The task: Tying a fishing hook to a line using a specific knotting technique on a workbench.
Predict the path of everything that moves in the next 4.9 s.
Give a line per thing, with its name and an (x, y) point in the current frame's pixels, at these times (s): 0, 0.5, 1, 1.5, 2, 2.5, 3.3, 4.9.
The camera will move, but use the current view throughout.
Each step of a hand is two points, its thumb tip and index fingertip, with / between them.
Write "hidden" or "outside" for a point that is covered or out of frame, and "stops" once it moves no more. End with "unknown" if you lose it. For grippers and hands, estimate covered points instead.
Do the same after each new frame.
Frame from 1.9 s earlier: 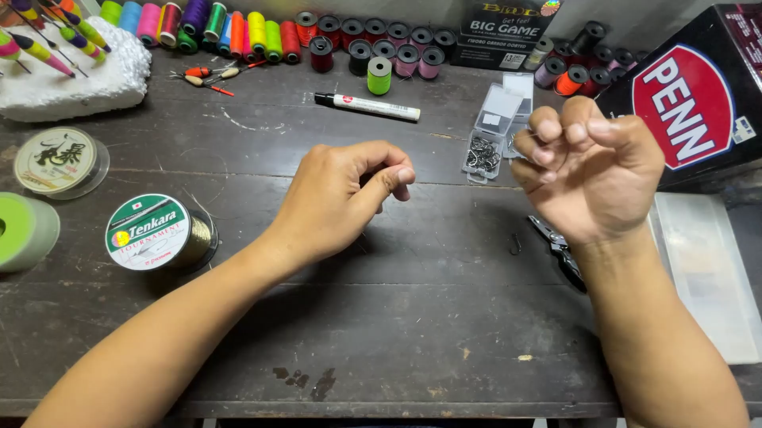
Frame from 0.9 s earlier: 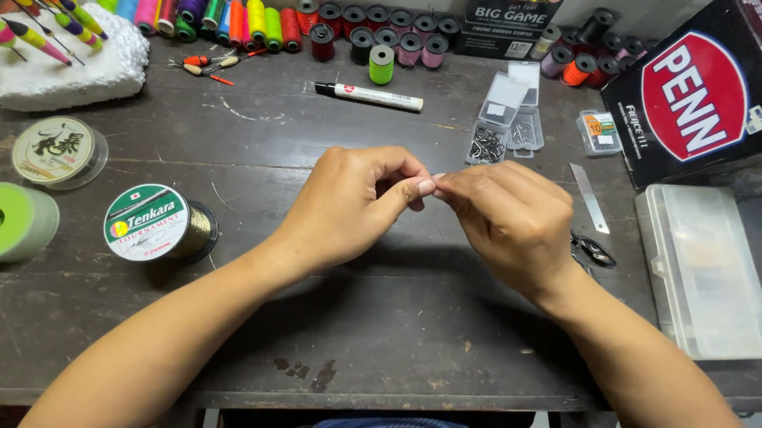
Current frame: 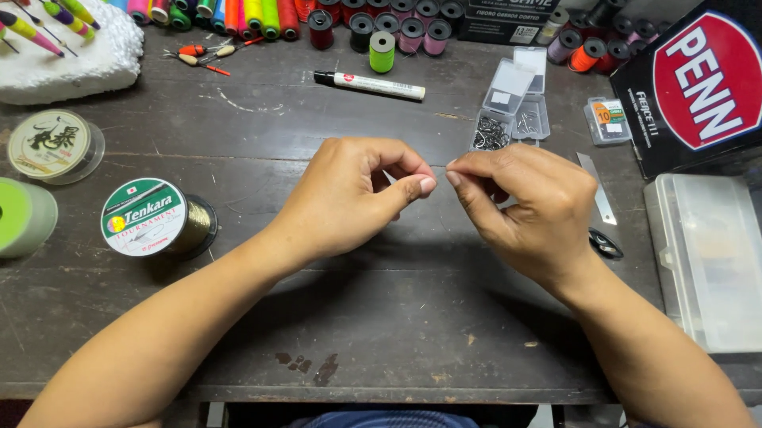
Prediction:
thin clear fishing line: (442, 170) (475, 141) (485, 139) (540, 106) (502, 121) (448, 151) (362, 201) (440, 185)
left hand: (430, 182)/(430, 192) (403, 157)/(404, 172) (403, 158)/(402, 175) (402, 157)/(400, 173) (399, 156)/(399, 171) (420, 178)/(420, 184) (261, 205)/(263, 199) unknown
right hand: (452, 168)/(455, 172) (538, 127)/(550, 126) (559, 109)/(564, 127) (596, 67)/(589, 94) (607, 66)/(599, 88) (579, 91)/(570, 84) (451, 178)/(451, 187) (468, 171)/(472, 170)

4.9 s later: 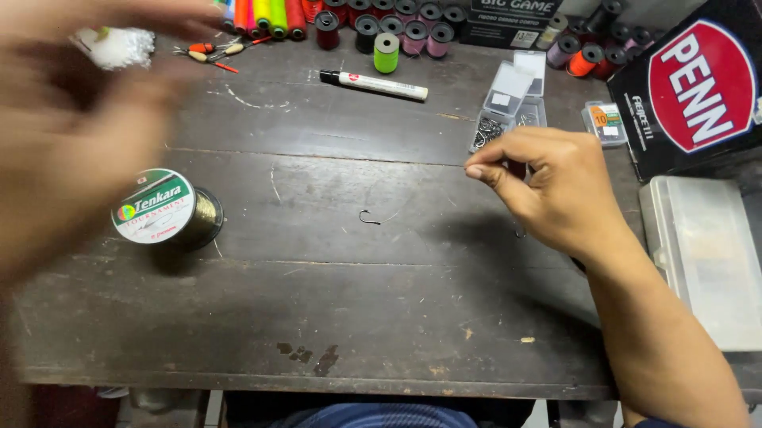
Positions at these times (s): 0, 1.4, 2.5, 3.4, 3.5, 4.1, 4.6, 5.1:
small dark fishing hook: (369, 218) hidden hidden (459, 164) (458, 164) (462, 167) hidden hidden
thin clear fishing line: (441, 181) (478, 165) (465, 163) (491, 234) (491, 236) (494, 239) (490, 143) hidden
right hand: (468, 168)/(472, 167) (487, 164)/(494, 158) (468, 160)/(474, 159) (470, 157)/(470, 161) (470, 159)/(469, 164) (468, 168)/(465, 176) (528, 117)/(531, 118) (464, 172)/(461, 144)

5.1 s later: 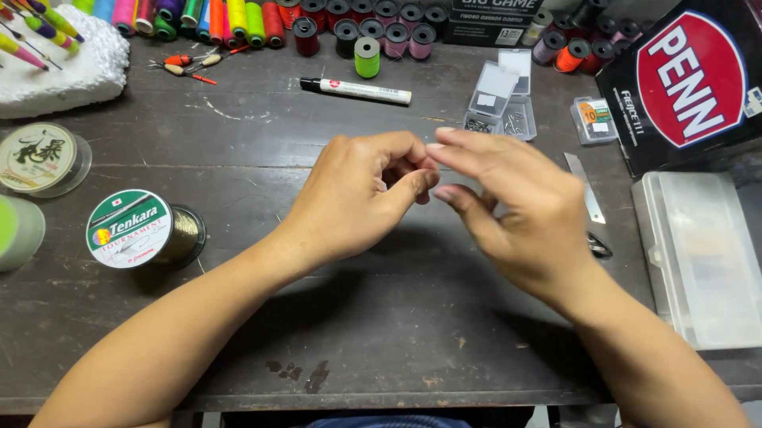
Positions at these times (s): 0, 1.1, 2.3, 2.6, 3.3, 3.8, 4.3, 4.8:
small dark fishing hook: hidden (453, 170) hidden hidden (437, 169) hidden hidden hidden
thin clear fishing line: hidden (457, 168) (460, 142) (494, 110) (444, 175) (442, 179) (468, 160) (496, 139)
left hand: (424, 173)/(430, 185) (410, 184)/(444, 178) (405, 138)/(406, 148) (399, 135)/(400, 143) (424, 160)/(421, 167) (431, 173)/(425, 174) (430, 171)/(421, 187) (425, 168)/(421, 175)
right hand: (443, 178)/(439, 151) (465, 157)/(464, 158) (508, 144)/(510, 138) (580, 81)/(585, 86) (455, 176)/(474, 148) (448, 174)/(461, 153) (441, 181)/(452, 174) (636, 80)/(641, 85)

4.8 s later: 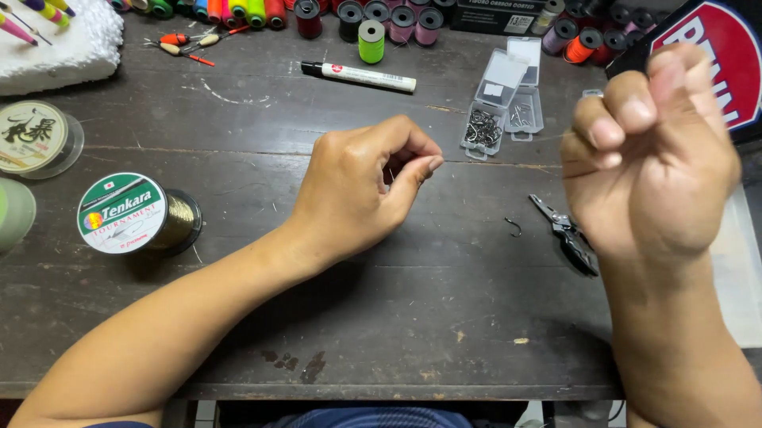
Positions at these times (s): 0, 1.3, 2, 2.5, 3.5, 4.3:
thin clear fishing line: (506, 131) (460, 217) (437, 179) (442, 178) hidden (456, 164)
right hand: (656, 72)/(660, 77) (547, 148)/(576, 88) (446, 182)/(475, 169) (449, 176)/(441, 142) (477, 160)/(488, 128) (495, 173)/(498, 170)

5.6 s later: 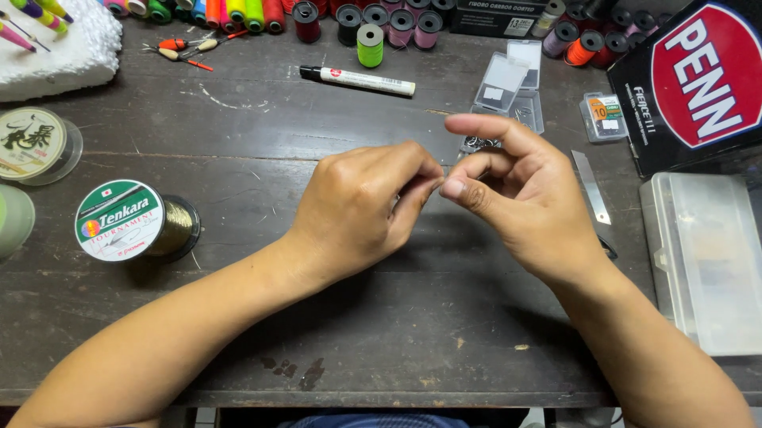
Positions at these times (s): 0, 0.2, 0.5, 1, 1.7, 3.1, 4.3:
thin clear fishing line: (443, 181) (446, 176) (448, 173) (451, 169) (505, 158) hidden hidden
left hand: (429, 177)/(425, 180) (429, 174)/(425, 183) (425, 171)/(424, 184) (420, 169)/(416, 181) (420, 169)/(416, 170) (405, 163)/(431, 164) (406, 153)/(414, 157)
right hand: (447, 185)/(452, 125) (442, 189)/(438, 137) (441, 189)/(436, 157) (471, 160)/(478, 154) (686, 82)/(691, 80) outside/(739, 73) (707, 318)/(665, 256)

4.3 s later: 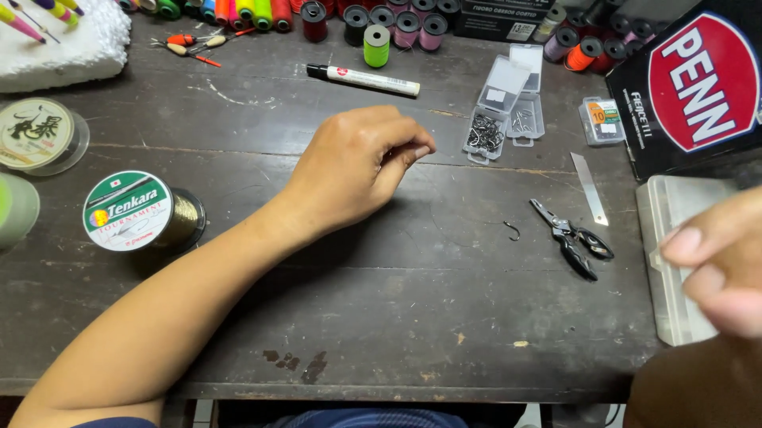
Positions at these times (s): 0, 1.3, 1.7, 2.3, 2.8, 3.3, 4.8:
small dark fishing hook: hidden (447, 234) (486, 183) (465, 195) (448, 163) (439, 168) hidden
thin clear fishing line: hidden (456, 195) (443, 157) (425, 149) (453, 168) (437, 174) hidden
small dark fishing hook: (512, 231) (512, 231) (488, 231) (482, 210) (478, 194) hidden hidden
left hand: (417, 147)/(426, 151) (431, 197)/(441, 194) (351, 140)/(364, 165) (339, 124)/(350, 131) (413, 166)/(425, 172) (429, 174)/(436, 164) (410, 136)/(418, 135)
right hand: (706, 312)/(666, 253) (480, 181)/(474, 182) (512, 139)/(516, 143) (509, 137)/(515, 148) (462, 164)/(465, 168) (445, 177)/(444, 176) (423, 174)/(420, 174)

